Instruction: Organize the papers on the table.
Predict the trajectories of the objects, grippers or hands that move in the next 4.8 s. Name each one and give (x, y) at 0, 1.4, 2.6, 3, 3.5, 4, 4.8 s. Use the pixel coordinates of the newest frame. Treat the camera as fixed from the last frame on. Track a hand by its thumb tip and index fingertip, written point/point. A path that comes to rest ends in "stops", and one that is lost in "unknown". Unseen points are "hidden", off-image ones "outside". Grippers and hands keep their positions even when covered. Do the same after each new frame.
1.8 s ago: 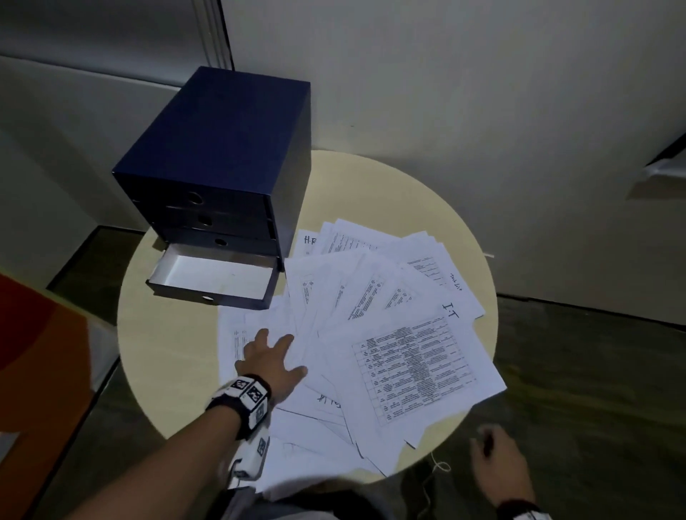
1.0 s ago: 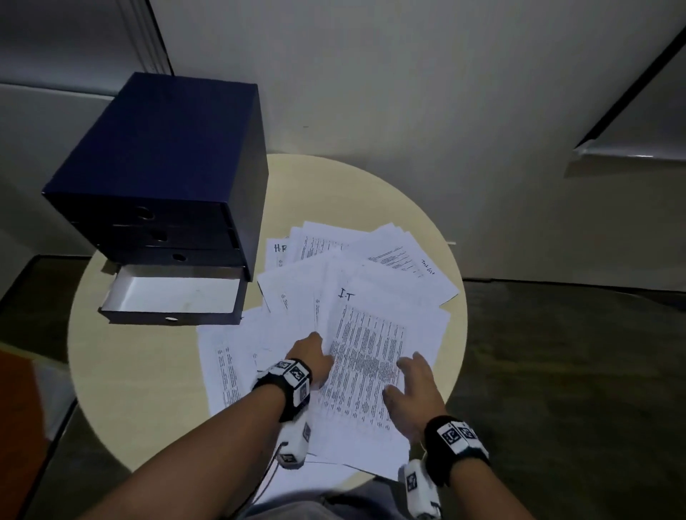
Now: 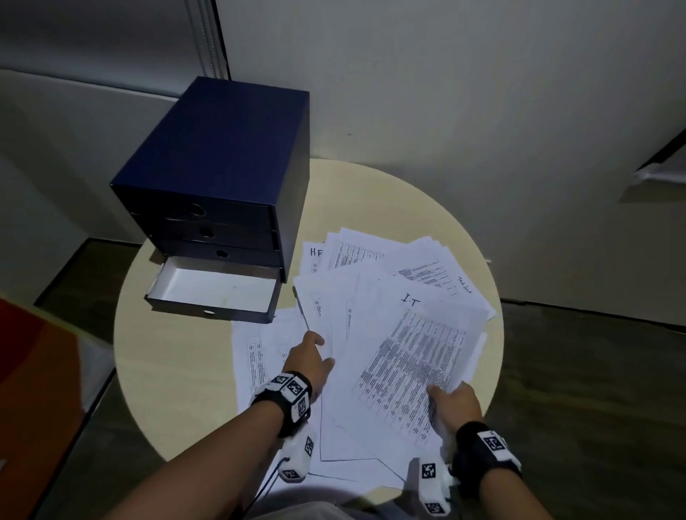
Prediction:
stack of white printed papers: (409, 368) (335, 342) (453, 302) (374, 370) (344, 379) (369, 318) (414, 347)
left hand: (329, 359)/(320, 343) (290, 325)/(293, 315) (276, 359)/(278, 354) (286, 348)/(282, 350) (294, 362)/(282, 348) (322, 309)/(321, 290) (296, 359)/(288, 341)
right hand: (433, 384)/(440, 394) (387, 335)/(389, 329) (484, 337)/(480, 325) (421, 372)/(425, 364) (390, 379)/(388, 375) (397, 327)/(420, 332) (441, 370)/(445, 376)

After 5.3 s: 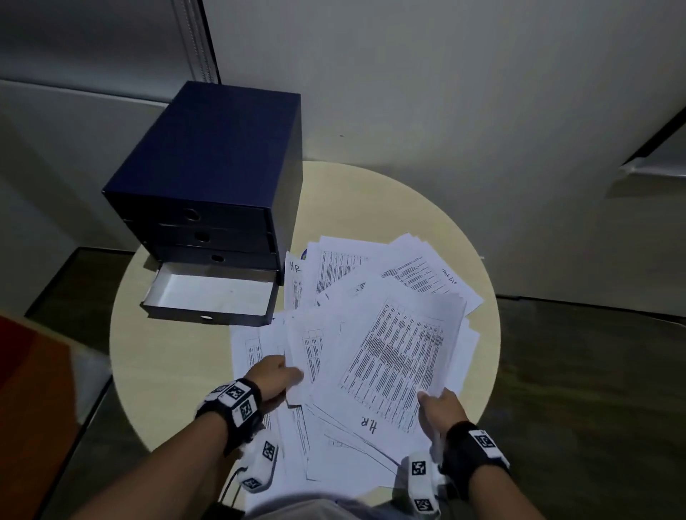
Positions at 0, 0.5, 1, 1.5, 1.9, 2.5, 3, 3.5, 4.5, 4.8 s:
stack of white printed papers: (391, 362) (390, 361) (391, 364) (359, 383) (360, 402) (352, 390) (362, 394) (349, 378) (492, 330) (428, 329)
left hand: (301, 377)/(288, 380) (288, 313)/(291, 316) (219, 201)/(225, 187) (279, 310)/(281, 306) (304, 379)/(302, 360) (299, 344)/(292, 347) (331, 359)/(317, 345) (324, 353)/(322, 339) (285, 369)/(279, 363) (286, 364)/(280, 362)
right hand: (422, 390)/(426, 397) (421, 391)/(424, 397) (419, 391)/(423, 398) (418, 405)/(418, 409) (440, 367)/(433, 368) (413, 382)/(429, 385) (399, 394)/(414, 393) (393, 374)/(405, 365) (519, 354)/(521, 346) (453, 352)/(452, 344)

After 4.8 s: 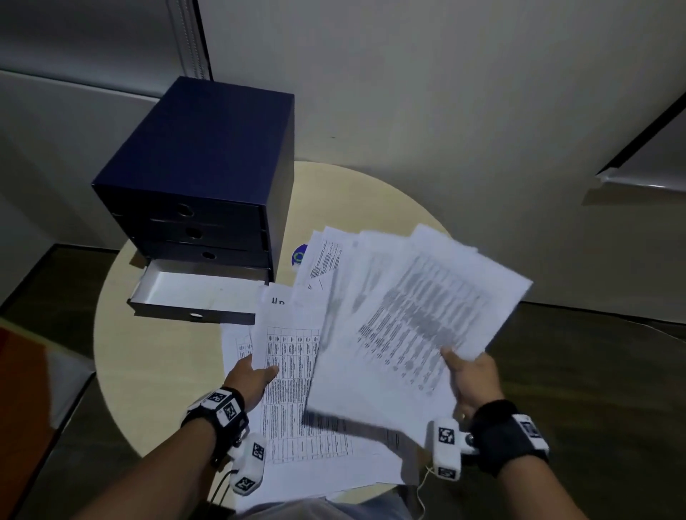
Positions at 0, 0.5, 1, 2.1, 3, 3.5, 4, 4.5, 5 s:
stack of white printed papers: (418, 327) (334, 374) (387, 287) (344, 358) (391, 370) (392, 370) (388, 377) (354, 401) (368, 385)
left hand: (277, 362)/(271, 360) (283, 376)/(283, 350) (319, 317)/(315, 305) (300, 367)/(296, 360) (290, 372)/(262, 341) (268, 338)/(272, 329) (225, 250)/(215, 227) (305, 375)/(295, 357) (327, 364)/(308, 342)
right hand: (442, 349)/(441, 342) (363, 383)/(376, 391) (405, 340)/(405, 343) (401, 376)/(407, 368) (421, 393)/(428, 385) (422, 395)/(431, 389) (417, 397)/(423, 385) (422, 370)/(416, 386) (398, 394)/(399, 376)

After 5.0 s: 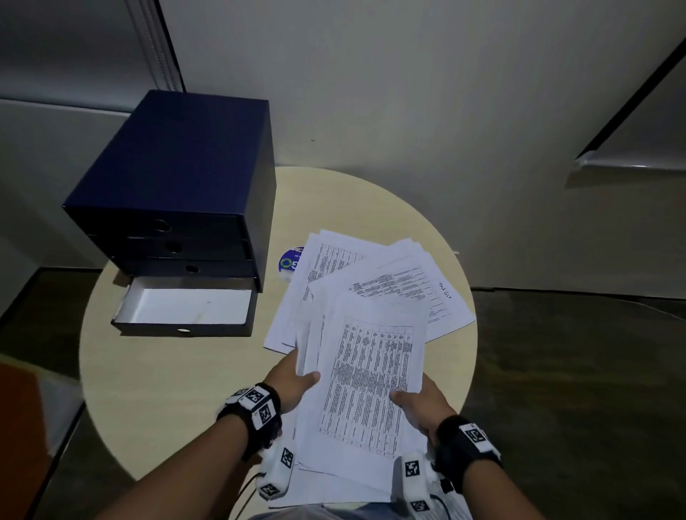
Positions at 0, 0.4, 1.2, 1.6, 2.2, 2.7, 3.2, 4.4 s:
stack of white printed papers: (362, 386) (371, 363) (373, 306) (385, 308) (395, 372) (387, 386) (386, 393) (378, 392)
left hand: (318, 369)/(299, 348) (315, 341)/(289, 322) (321, 327)/(319, 300) (330, 320)/(327, 294) (286, 376)/(293, 351) (287, 347)/(277, 332) (292, 332)/(272, 330) (240, 271)/(241, 266)
right hand: (392, 393)/(393, 374) (402, 377)/(400, 354) (389, 339)/(393, 325) (391, 331)/(393, 320) (426, 375)/(442, 376) (426, 391)/(427, 387) (424, 392)/(430, 391) (412, 392)/(428, 391)

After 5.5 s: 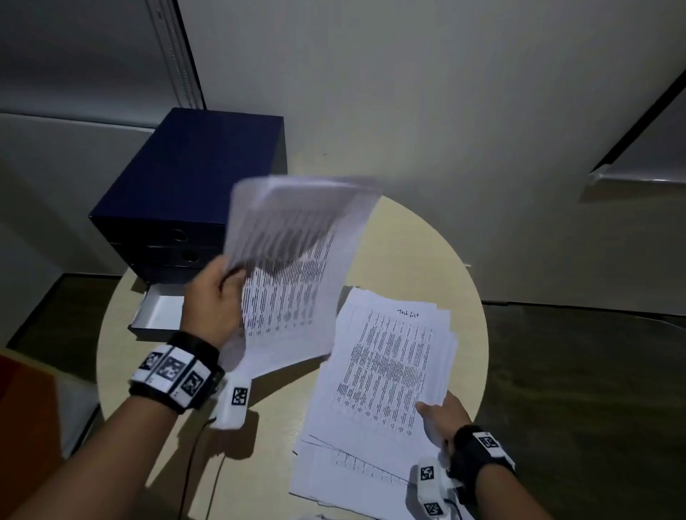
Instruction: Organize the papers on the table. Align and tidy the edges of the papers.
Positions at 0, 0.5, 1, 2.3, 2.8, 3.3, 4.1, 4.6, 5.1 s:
stack of white printed papers: (382, 391) (364, 374) (354, 357) (359, 308) stops
left hand: (238, 273)/(246, 264) (314, 321)/(311, 320) (319, 353)/(306, 328) (310, 298)/(294, 271) (302, 316)/(288, 273) (299, 317)/(299, 284) (322, 293)/(312, 262) (295, 261)/(300, 264) (298, 262)/(305, 261)
right hand: (417, 401)/(433, 392) (429, 367)/(426, 378) (402, 379)/(395, 355) (414, 323)/(421, 300) (411, 327)/(422, 293) (404, 334)/(416, 288) (406, 305)/(429, 282) (431, 277)/(427, 282) (431, 280)/(424, 275)

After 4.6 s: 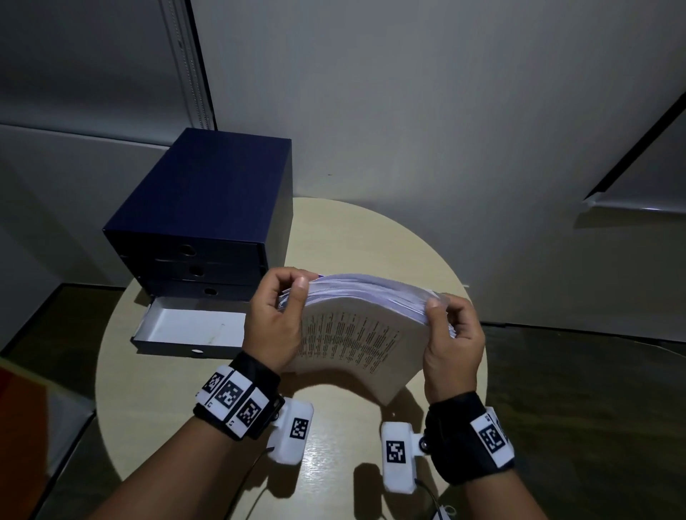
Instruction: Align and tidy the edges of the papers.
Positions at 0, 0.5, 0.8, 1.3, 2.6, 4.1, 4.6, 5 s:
stack of white printed papers: (361, 330) (361, 329) (356, 330) (358, 332) (351, 342) (355, 351) (352, 357) (350, 350)
left hand: (303, 279)/(308, 282) (307, 281)/(313, 280) (292, 282)/(305, 276) (316, 304)/(306, 277) (280, 326)/(283, 310) (305, 349)/(289, 318) (276, 361)/(274, 340) (280, 322)/(279, 323)
right hand: (433, 298)/(429, 303) (434, 301)/(426, 296) (434, 297)/(424, 298) (443, 302)/(431, 298) (425, 327)/(490, 284) (413, 365)/(436, 336) (428, 382)/(436, 359) (424, 347)/(437, 342)

